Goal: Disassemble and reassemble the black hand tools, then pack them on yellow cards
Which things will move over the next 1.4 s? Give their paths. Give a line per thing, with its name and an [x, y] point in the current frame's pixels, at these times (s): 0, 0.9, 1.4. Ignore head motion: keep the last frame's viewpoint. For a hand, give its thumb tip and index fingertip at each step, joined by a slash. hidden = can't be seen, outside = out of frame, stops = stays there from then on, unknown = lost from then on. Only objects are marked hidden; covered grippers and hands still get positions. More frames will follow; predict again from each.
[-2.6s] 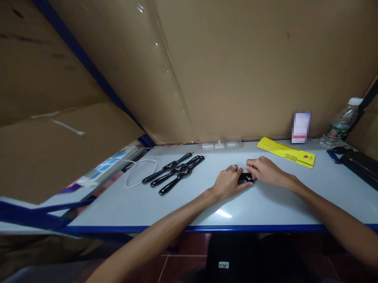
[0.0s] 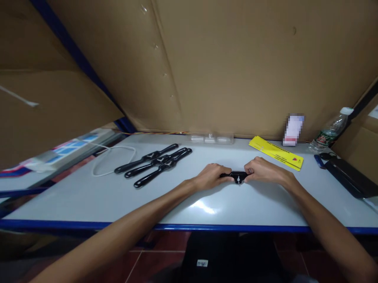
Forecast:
right hand: [247, 180]/[250, 178] [244, 180]/[240, 180] [239, 177]/[238, 176]

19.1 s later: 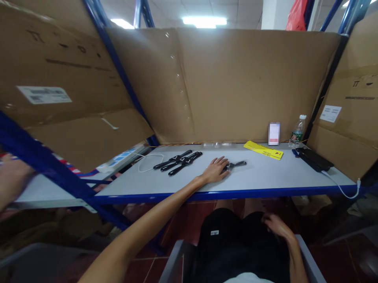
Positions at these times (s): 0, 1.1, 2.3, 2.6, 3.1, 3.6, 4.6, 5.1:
black smartwatch: [230, 166] [231, 181] [228, 181] [232, 173] [230, 164] [230, 165] [228, 168] [228, 168]
clear plastic watch tray: [233, 166] [232, 183] [228, 183] [232, 174] [230, 165] stops
yellow and white watch packaging sleeve: [263, 150] [263, 150] [263, 150] [263, 150] [263, 149] [262, 150] [283, 192] [284, 195]
left hand: [230, 172]/[231, 164] [225, 195]/[225, 178] [212, 182]/[211, 178] [218, 171]/[215, 171] [219, 159]/[216, 159] stops
right hand: [262, 220]/[262, 225] [241, 195]/[241, 176] [247, 181]/[243, 178] [248, 176]/[248, 173] [277, 159]/[277, 154] [277, 156]/[276, 155] [316, 202]/[317, 202] [315, 201]/[315, 203]

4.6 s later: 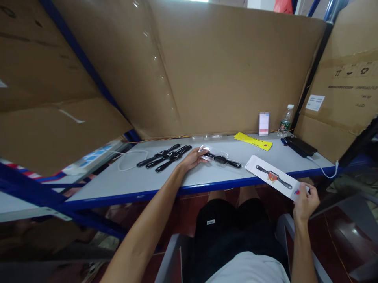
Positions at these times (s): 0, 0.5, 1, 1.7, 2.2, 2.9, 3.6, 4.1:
black smartwatch: [220, 160] [220, 159] [221, 159] [219, 161] [229, 169] hidden hidden hidden
clear plastic watch tray: [220, 158] [220, 158] [221, 158] [219, 159] [228, 167] hidden hidden hidden
yellow and white watch packaging sleeve: [274, 178] [275, 180] [271, 179] [250, 173] [247, 174] [241, 175] [236, 171] [229, 168]
left hand: [209, 151]/[208, 151] [209, 152]/[207, 152] [210, 152]/[207, 151] [211, 153]/[210, 152] [217, 164]/[215, 160] [216, 165]/[217, 161] [211, 159]/[214, 162] [208, 159]/[210, 159]
right hand: [303, 184]/[303, 184] [301, 183]/[301, 185] [296, 180]/[296, 181] [275, 174]/[277, 173] unknown

